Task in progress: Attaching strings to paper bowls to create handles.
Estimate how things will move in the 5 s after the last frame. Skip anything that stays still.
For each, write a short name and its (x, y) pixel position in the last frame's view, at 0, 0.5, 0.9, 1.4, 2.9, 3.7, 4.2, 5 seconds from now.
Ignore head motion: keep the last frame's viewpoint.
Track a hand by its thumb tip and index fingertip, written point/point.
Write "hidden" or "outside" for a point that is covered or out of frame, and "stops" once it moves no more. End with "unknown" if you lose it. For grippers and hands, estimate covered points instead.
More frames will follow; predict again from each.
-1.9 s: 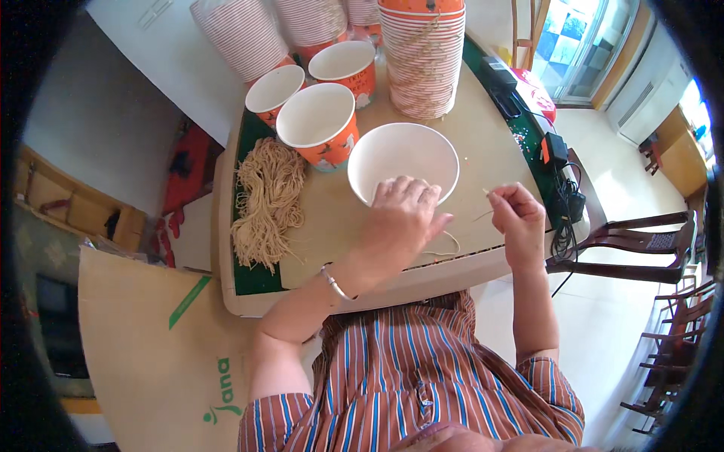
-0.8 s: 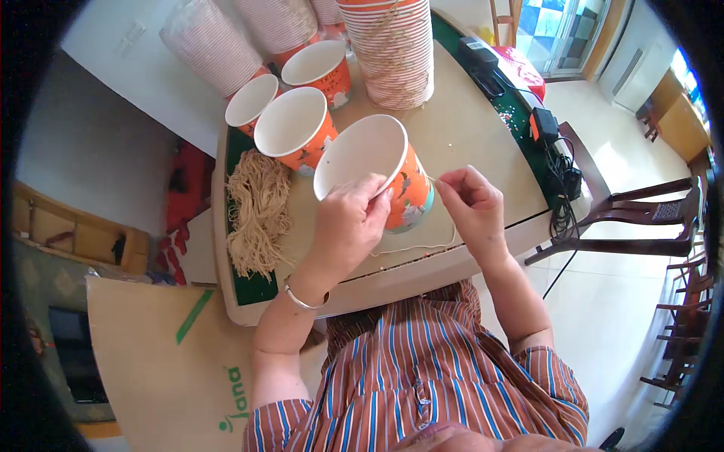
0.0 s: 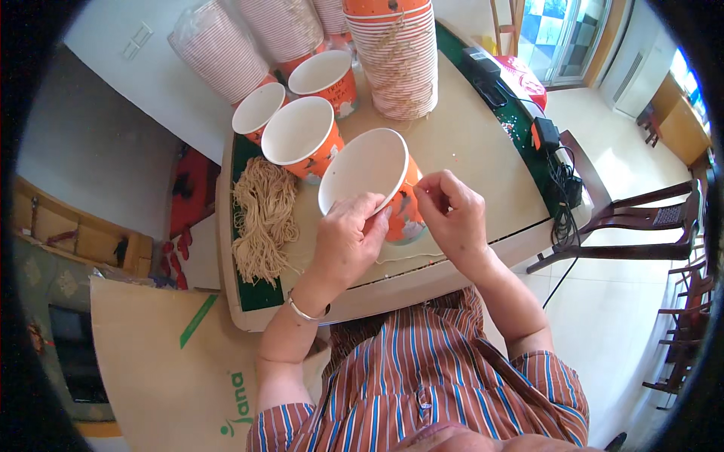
orange paper bowl with white interior: (371, 181) (371, 184) (376, 190) (371, 191) (365, 194) (368, 199) (369, 200) (378, 198)
beige string: (430, 254) (432, 254) (443, 254) (433, 254) (446, 240) (419, 236) (416, 240) (420, 235)
left hand: (384, 211)/(381, 201) (406, 225)/(405, 215) (426, 230)/(422, 218) (420, 200)/(415, 196) (388, 165)/(395, 169) (411, 177)/(412, 172) (422, 194)/(420, 182) (431, 206)/(433, 203)
right hand: (419, 193)/(424, 190) (423, 193)/(426, 191) (434, 193)/(436, 197) (428, 193)/(432, 196) (425, 194)/(433, 184) (418, 188)/(420, 183) (423, 181)/(422, 186) (429, 171)/(432, 177)

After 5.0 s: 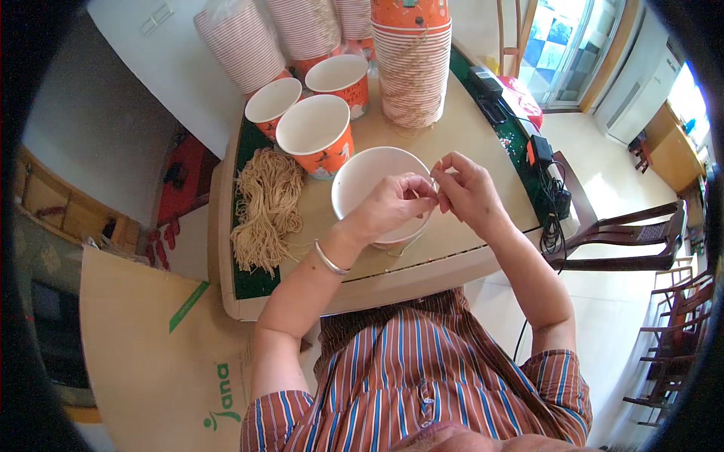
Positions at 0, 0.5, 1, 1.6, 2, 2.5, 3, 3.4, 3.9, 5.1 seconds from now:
beige string: (422, 232) (421, 233) (435, 217) (432, 231) (433, 230) (433, 229) (433, 230) (433, 230) (433, 231) (437, 217)
right hand: (435, 173)/(437, 179) (440, 181)/(443, 185) (456, 208)/(457, 183) (446, 197)/(444, 192) (446, 205)/(446, 202) (441, 201)/(447, 204) (440, 200)/(443, 207) (442, 206)/(443, 208) (439, 202)/(444, 212) (441, 203)/(438, 214)

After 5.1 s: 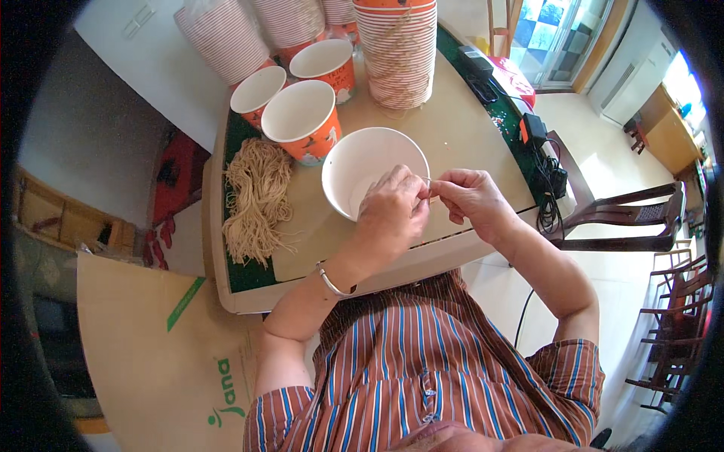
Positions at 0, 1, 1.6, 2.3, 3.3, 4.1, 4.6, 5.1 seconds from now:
beige string: (429, 198) (425, 215) (435, 212) (436, 211) (431, 215) stops
left hand: (424, 199)/(420, 194) (405, 205)/(405, 199) (413, 212)/(412, 208) (411, 214)/(411, 207) (423, 201)/(419, 195) (410, 214)/(409, 209) (410, 207)/(412, 201) (408, 192)/(408, 186)

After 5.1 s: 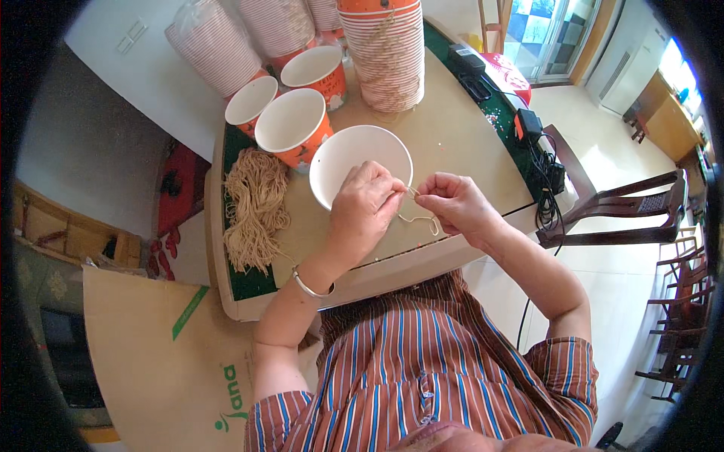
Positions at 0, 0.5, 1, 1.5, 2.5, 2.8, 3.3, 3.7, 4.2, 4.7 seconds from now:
orange paper bowl with white interior: (361, 172) (360, 171) (359, 170) (364, 169) (364, 168) (363, 169) (375, 163) stops
left hand: (399, 196)/(399, 190) (410, 184)/(412, 178) (408, 182)/(409, 179) (405, 189)/(407, 184) (404, 193)/(400, 189) (401, 193)/(399, 188) (405, 192)/(402, 187) (403, 190)/(400, 187) (400, 189)/(395, 186) (402, 187)/(403, 183)

